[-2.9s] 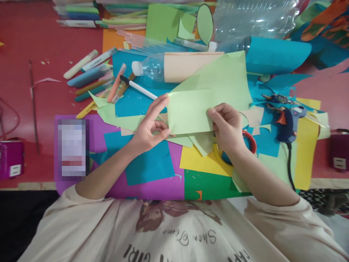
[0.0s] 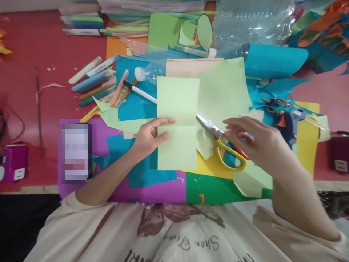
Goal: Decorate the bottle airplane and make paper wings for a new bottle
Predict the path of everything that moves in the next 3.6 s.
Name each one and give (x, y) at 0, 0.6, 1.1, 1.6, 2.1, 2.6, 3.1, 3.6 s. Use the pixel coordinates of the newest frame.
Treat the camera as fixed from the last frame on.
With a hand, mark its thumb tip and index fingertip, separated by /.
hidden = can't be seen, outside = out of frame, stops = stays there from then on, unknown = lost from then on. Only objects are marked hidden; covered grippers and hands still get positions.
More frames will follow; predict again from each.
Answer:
folded light green paper rectangle: (178, 124) (173, 128) (174, 127) (177, 132) (179, 133) stops
scissors with yellow and red handles: (221, 138) (231, 134) (255, 147) (239, 147) (233, 146) (233, 146) (235, 147) (236, 148)
left hand: (173, 133)/(175, 123) (168, 134)/(171, 123) (165, 137)/(171, 124) (167, 142)/(176, 128) (168, 143)/(178, 130) (169, 143)/(178, 130) (170, 143)/(179, 128) (172, 144)/(180, 128)
right hand: (223, 134)/(218, 127) (231, 145)/(231, 134) (247, 159)/(243, 142) (234, 159)/(229, 142) (226, 155)/(223, 141) (231, 158)/(225, 143) (232, 158)/(227, 145) (233, 156)/(229, 146)

